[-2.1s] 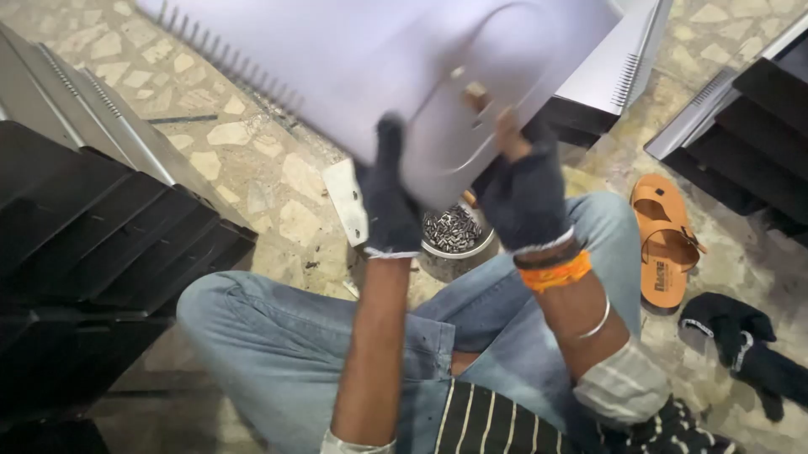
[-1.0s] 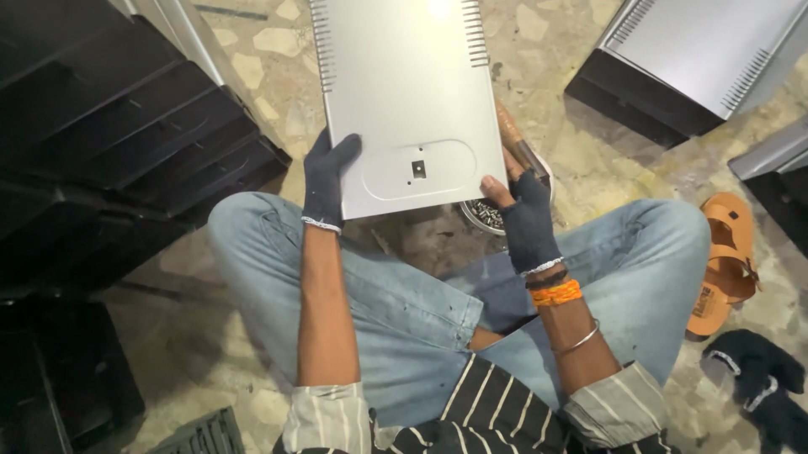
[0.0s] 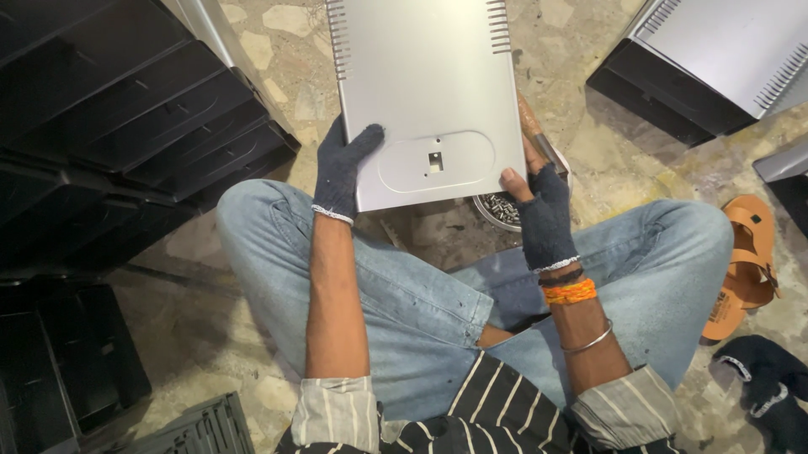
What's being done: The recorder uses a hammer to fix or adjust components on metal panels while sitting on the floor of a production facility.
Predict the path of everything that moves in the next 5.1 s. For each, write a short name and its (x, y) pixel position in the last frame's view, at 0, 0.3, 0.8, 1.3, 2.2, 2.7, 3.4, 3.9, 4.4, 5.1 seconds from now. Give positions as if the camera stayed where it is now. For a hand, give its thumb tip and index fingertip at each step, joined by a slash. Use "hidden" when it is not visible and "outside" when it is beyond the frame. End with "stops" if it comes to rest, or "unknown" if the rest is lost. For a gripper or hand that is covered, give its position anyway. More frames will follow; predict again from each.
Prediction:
right hand: (505, 173)/(517, 138) (505, 173)/(515, 136) (505, 162)/(510, 126) (503, 159)/(510, 121) (502, 159)/(502, 123) (503, 157)/(504, 123) (504, 158)/(503, 126) (506, 159)/(507, 127) (506, 157)/(502, 127) (543, 134)/(557, 114)

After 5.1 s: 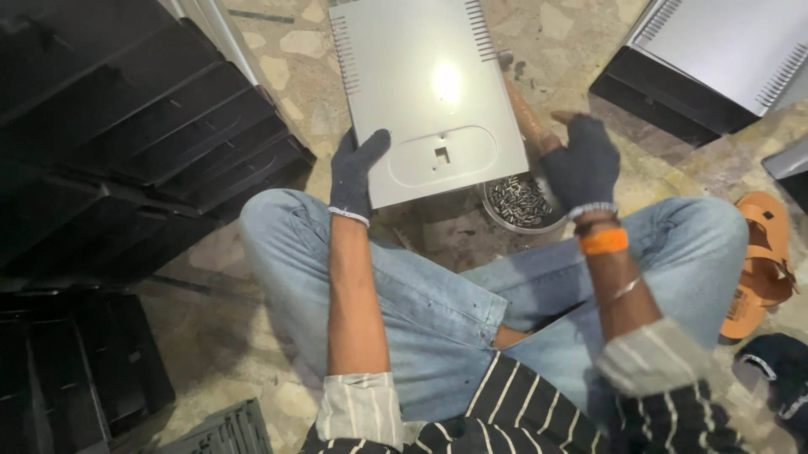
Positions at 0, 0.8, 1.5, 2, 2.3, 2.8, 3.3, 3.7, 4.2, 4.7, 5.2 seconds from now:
wooden-handled hammer: (530, 122) (559, 87) (494, 199) (484, 202) (492, 199) (541, 151) (517, 156) (475, 229) (517, 185) (646, 103) (648, 74)
right hand: (543, 135)/(556, 116) (561, 188)/(561, 186) (499, 256)/(508, 226) (491, 256)/(498, 222) (488, 253)/(504, 221) (511, 225)/(536, 193) (499, 202)/(537, 195) (481, 227)/(493, 203) (504, 219)/(517, 191) (536, 169)/(551, 145) (580, 100)/(585, 122)

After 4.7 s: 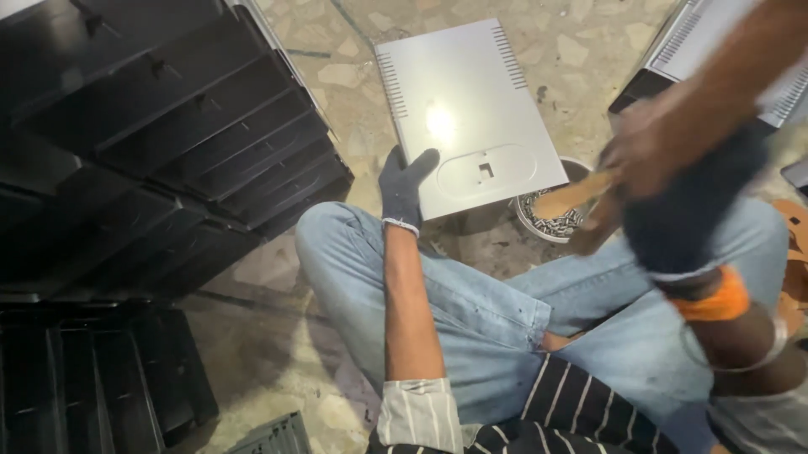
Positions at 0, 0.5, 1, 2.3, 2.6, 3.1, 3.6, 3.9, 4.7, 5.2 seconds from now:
silver vented metal panel: (466, 115) (467, 110) (470, 115) (471, 98) (468, 67) outside (392, 62) (379, 70) (373, 75) (373, 75)
wooden-handled hammer: (701, 107) (707, 80) (594, 195) (585, 120) stops
left hand: (434, 152)/(426, 142) (436, 149)/(430, 138) (439, 149)/(433, 137) (435, 142)/(428, 132) (418, 129)/(426, 122) (400, 137)/(402, 128) (403, 138)/(412, 130) (405, 134)/(414, 128) (449, 120)/(454, 120) (414, 139)/(437, 134)
right hand: (584, 173)/(600, 151) (639, 104)/(641, 125) (570, 177)/(586, 177) (552, 131)/(548, 128) (600, 58)/(568, 77) (391, 18)/outside (361, 93)/(357, 74) (364, 128)/(343, 100) (547, 186)/(548, 182) (532, 203)/(547, 181)

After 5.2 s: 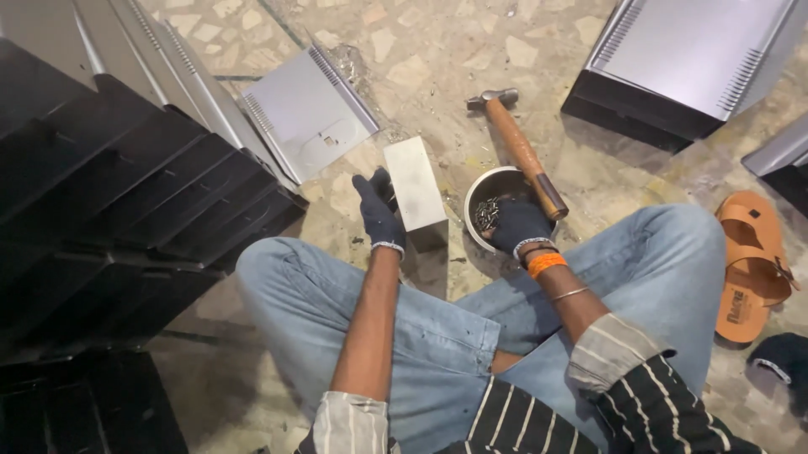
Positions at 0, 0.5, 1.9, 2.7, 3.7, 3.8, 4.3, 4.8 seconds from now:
silver vented metal panel: (688, 38) (688, 38) (688, 38) (688, 38) (688, 38) (688, 38) (688, 38) (651, 44)
left hand: (358, 180)/(384, 170) (363, 182)/(392, 180) (386, 178)/(387, 172) (371, 173)/(391, 175) (363, 161)/(363, 145) (399, 161)/(402, 144) (616, 185)/(611, 165) (605, 168)/(599, 155)
right hand: (489, 230)/(502, 206) (494, 216)/(494, 214) (421, 220)/(414, 209) (425, 182)/(425, 173) (536, 193)/(543, 183) (567, 184)/(574, 180) (718, 112)/(751, 120) (661, 129)/(674, 131)

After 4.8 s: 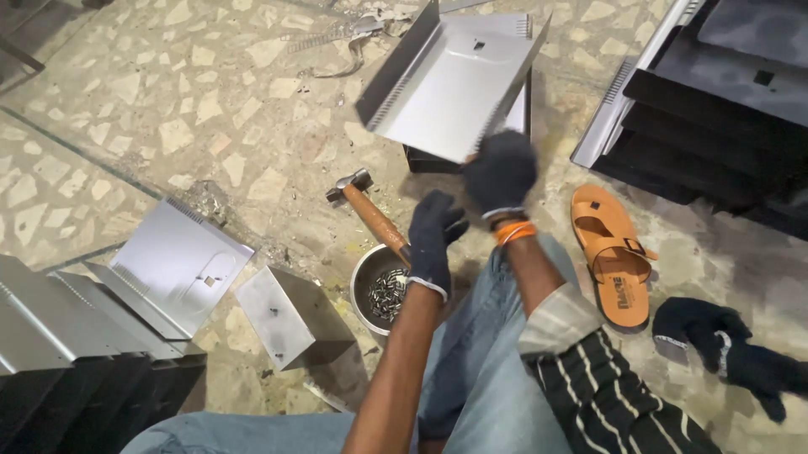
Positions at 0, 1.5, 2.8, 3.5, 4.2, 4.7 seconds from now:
silver vented metal panel: (452, 82) (215, 200) (265, 250) (267, 248) stops
left hand: (449, 204)/(444, 191) (111, 302)/(122, 273) (220, 321)/(224, 302) (217, 318)/(224, 298) (221, 312)/(229, 295) (222, 312)/(228, 296)
right hand: (476, 156)/(487, 154) (274, 245)/(274, 172) (337, 319)/(333, 278) (337, 314)/(338, 276) (337, 302)/(336, 272) (336, 302)/(336, 273)

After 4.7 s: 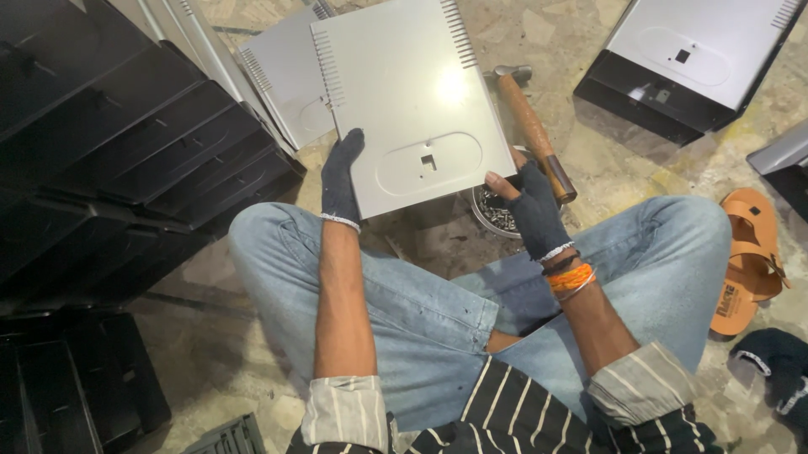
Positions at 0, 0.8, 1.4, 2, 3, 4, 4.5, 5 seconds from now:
wooden-handled hammer: (530, 127) (530, 127) (536, 126) (596, 77) (683, 87) (491, 191) (518, 168) (501, 209)
silver vented metal panel: (408, 97) (409, 97) (411, 102) (416, 99) (411, 99) (415, 96) (416, 98) (424, 102)
left hand: (355, 139)/(361, 129) (357, 140)/(362, 128) (361, 140)/(362, 129) (365, 134)/(370, 126) (365, 131)/(369, 120) (373, 129)/(375, 121) (370, 129)/(372, 118) (378, 133)/(377, 120)
right hand: (489, 177)/(494, 151) (489, 176)/(498, 144) (538, 168)/(555, 151) (545, 196)/(564, 158) (567, 189)/(583, 167) (471, 223)/(498, 224) (488, 202)/(525, 205) (487, 225)/(504, 225)

